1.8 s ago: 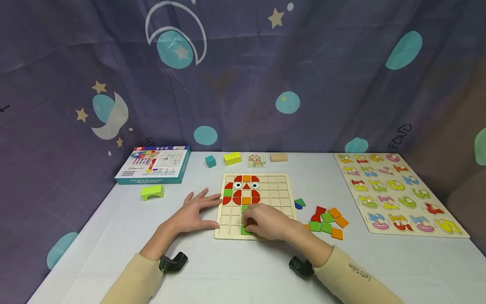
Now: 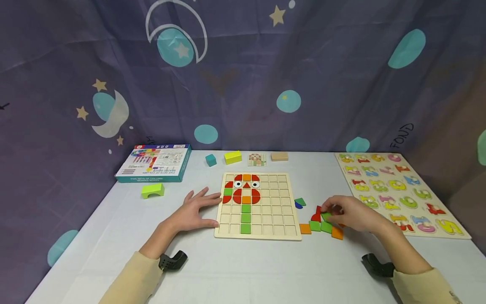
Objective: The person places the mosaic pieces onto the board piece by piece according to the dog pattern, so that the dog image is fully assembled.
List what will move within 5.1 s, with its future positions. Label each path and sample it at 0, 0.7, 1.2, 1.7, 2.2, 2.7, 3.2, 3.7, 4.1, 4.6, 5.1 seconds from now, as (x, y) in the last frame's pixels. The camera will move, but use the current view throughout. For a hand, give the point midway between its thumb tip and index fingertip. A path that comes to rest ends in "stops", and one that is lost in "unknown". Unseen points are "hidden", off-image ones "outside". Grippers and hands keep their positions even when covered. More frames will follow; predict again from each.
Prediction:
orange square tile: (335, 213) (335, 213) (335, 214) (337, 212) (315, 207) (275, 209) (258, 208) stops
right hand: (331, 219) (338, 216) (339, 216) (341, 211) (320, 205) (282, 208) (264, 207) (262, 209) (272, 206) (298, 213) (310, 230)

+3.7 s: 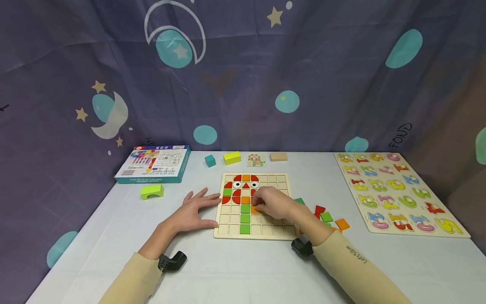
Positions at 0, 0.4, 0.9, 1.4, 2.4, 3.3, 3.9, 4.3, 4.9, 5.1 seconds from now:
orange square tile: (304, 229) (304, 229) (304, 229) (304, 228) (292, 217) (256, 219) stops
right hand: (261, 209) (271, 206) (298, 213) (309, 230) (297, 215) (260, 217) (268, 218) (298, 206) (337, 214) (341, 220)

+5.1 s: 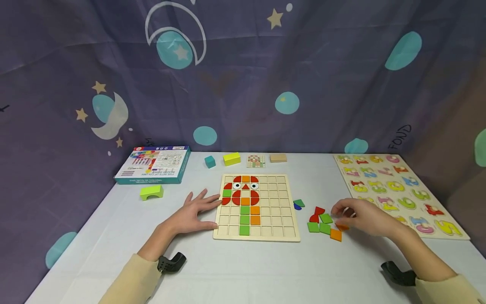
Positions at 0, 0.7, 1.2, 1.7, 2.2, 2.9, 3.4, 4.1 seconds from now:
orange square tile: (342, 225) (341, 225) (327, 217) (291, 211) (269, 208) (266, 211) stops
right hand: (341, 222) (345, 228) (332, 217) (297, 210) (275, 206) (272, 209) (294, 206) (326, 223)

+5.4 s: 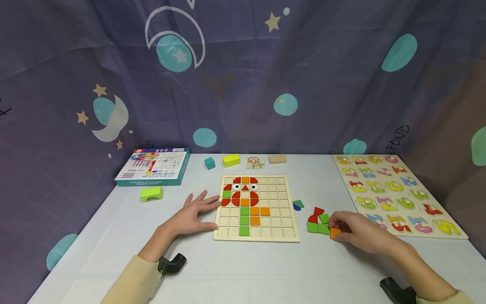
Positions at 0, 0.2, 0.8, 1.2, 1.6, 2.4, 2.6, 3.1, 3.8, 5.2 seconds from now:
orange square tile: (335, 234) (336, 232) (302, 219) (274, 217) (266, 219) stops
right hand: (338, 236) (339, 231) (308, 218) (281, 217) (272, 218) (273, 221) (277, 216) (294, 202) (304, 203) (293, 202)

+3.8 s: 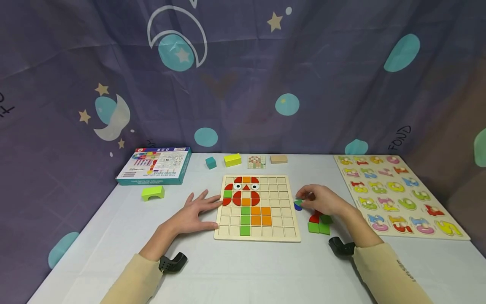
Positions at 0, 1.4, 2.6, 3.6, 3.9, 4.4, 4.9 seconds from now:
dark green quarter-circle tile: (299, 203) (291, 206) (275, 211) stops
right hand: (305, 203) (295, 202) (281, 211) (300, 201) (313, 205) (325, 211) (329, 216)

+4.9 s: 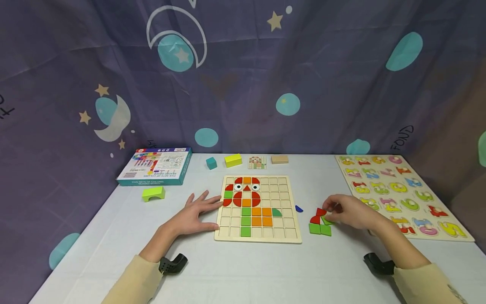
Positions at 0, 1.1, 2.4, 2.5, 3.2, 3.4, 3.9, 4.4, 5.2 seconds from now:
green square tile: (327, 220) (328, 219) (277, 219) stops
right hand: (331, 217) (332, 220) (283, 220) (283, 220) (285, 224) (289, 223) (309, 221) (326, 231) (324, 229)

